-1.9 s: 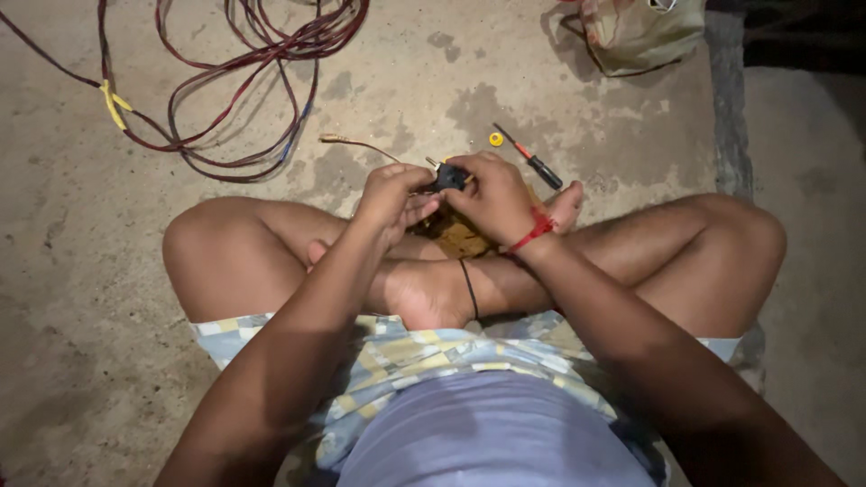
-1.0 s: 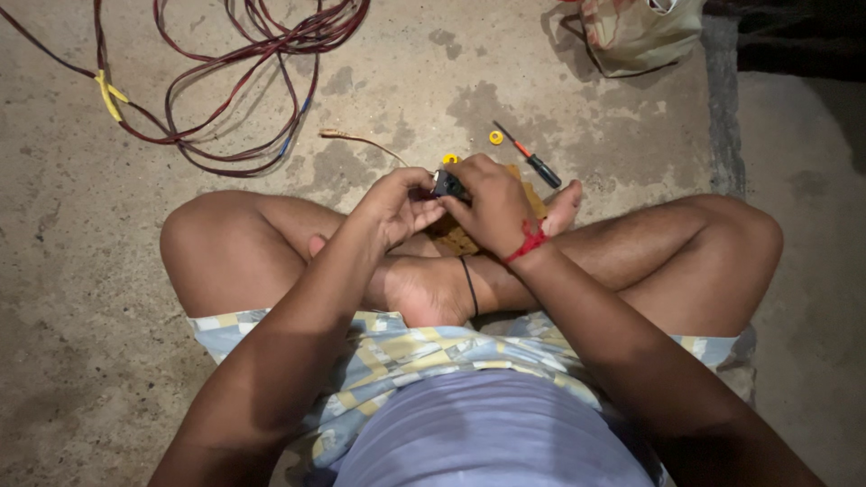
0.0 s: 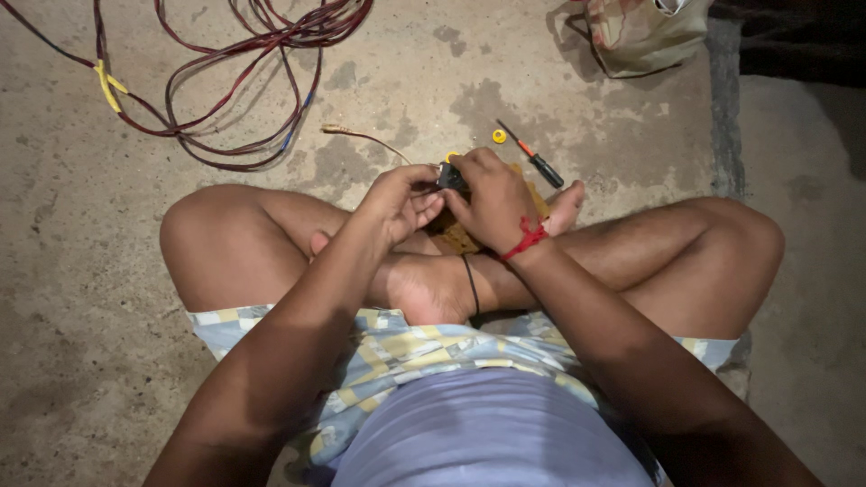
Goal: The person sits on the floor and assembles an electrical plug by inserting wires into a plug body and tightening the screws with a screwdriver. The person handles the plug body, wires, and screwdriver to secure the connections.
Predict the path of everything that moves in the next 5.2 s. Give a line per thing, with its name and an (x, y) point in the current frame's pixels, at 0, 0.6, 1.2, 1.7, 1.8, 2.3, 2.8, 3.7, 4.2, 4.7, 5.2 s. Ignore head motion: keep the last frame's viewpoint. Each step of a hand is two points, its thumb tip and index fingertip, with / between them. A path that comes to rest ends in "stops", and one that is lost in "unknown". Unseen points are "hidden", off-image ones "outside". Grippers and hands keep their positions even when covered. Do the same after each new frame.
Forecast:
black two-pin plug: (449, 177) (450, 171) (455, 172) (450, 169) (450, 167) (421, 157) (437, 157) (431, 161) (437, 159) (441, 160) (449, 168)
thin cream wire: (405, 158) (398, 153) (429, 208) (438, 201) (438, 203) (417, 204) (433, 203) (433, 195) (433, 194) (448, 186) (452, 189)
left hand: (433, 172)/(436, 174) (450, 178)/(439, 179) (446, 170)/(449, 165) (440, 168)/(446, 166) (438, 169)/(444, 165) (412, 156)/(414, 160) (425, 161)/(429, 163) (422, 167)/(423, 139) (430, 166)/(431, 142) (434, 164)/(438, 143) (447, 171)/(437, 158)
right hand: (448, 193)/(450, 160) (456, 191)/(451, 163) (467, 175)/(459, 174) (473, 171)/(474, 166) (485, 184)/(489, 185) (394, 313)/(402, 303) (385, 315)/(395, 305) (498, 132)/(488, 123) (484, 143)/(477, 138) (469, 133)/(471, 130) (471, 158)/(464, 150)

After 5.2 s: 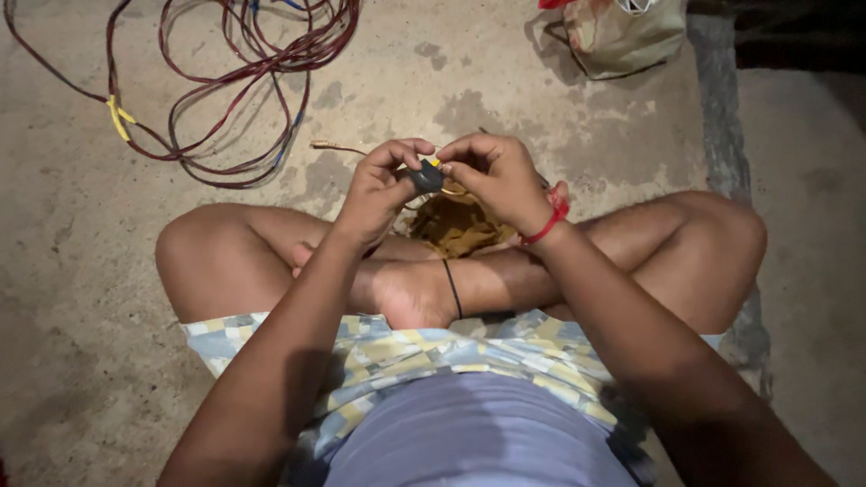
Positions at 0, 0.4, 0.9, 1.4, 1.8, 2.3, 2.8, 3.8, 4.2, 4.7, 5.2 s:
black two-pin plug: (426, 177) (431, 185) (431, 190) (435, 193) (431, 190) (429, 188) (436, 194) (423, 172) (412, 161) (399, 154) (398, 153)
orange and black screwdriver: (522, 166) (522, 166) (522, 166) (522, 166) (522, 166) (522, 166) (522, 166) (516, 161) (515, 159) (480, 153) (467, 165)
thin cream wire: (430, 198) (416, 210) (416, 214) (415, 217) (414, 215) (437, 210) (434, 217) (437, 194) (430, 187) (416, 190) (417, 191)
left hand: (425, 180)/(414, 169) (430, 190)/(419, 178) (431, 192)/(421, 181) (433, 197)/(427, 184) (433, 195)/(424, 182) (430, 189)/(423, 177) (432, 191)/(432, 160) (415, 168)/(417, 175) (404, 158)/(405, 163) (389, 151)/(391, 154) (386, 148)/(389, 152)
right hand: (447, 167)/(440, 159) (448, 173)/(440, 167) (444, 182)/(434, 169) (447, 182)/(443, 172) (448, 184)/(446, 172) (459, 175)/(460, 174) (448, 192)/(445, 199) (482, 145)/(479, 145) (519, 175)/(527, 165) (499, 165)/(488, 148) (483, 181)/(470, 157)

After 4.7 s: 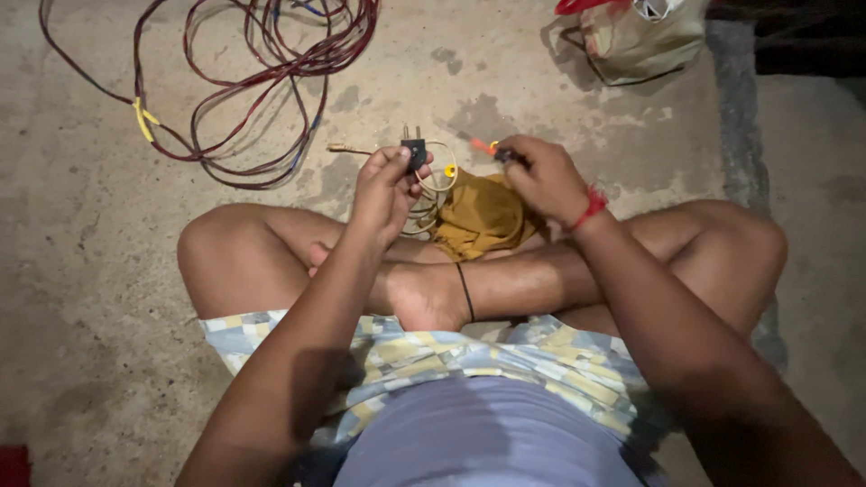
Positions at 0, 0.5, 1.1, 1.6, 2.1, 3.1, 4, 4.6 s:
black two-pin plug: (414, 154) (413, 153) (415, 156) (422, 161) (424, 163) (423, 164) (429, 169) (430, 170)
orange and black screwdriver: (495, 153) (480, 164) (482, 163) (483, 167) (484, 166) (486, 170) (486, 187) (486, 190)
thin cream wire: (430, 191) (431, 192) (431, 192) (435, 198) (436, 201) (436, 203) stops
left hand: (403, 152)/(405, 154) (401, 149)/(404, 153) (404, 150)/(406, 153) (413, 156)/(413, 161) (415, 157)/(417, 160) (415, 157)/(417, 164) (421, 165)/(422, 169) (422, 167)/(422, 171)
right hand: (513, 166)/(502, 149) (497, 181)/(485, 158) (497, 178)/(482, 156) (499, 182)/(480, 162) (501, 180)/(484, 161) (493, 186)/(495, 178) (486, 196)/(493, 188) (483, 204)/(497, 188)

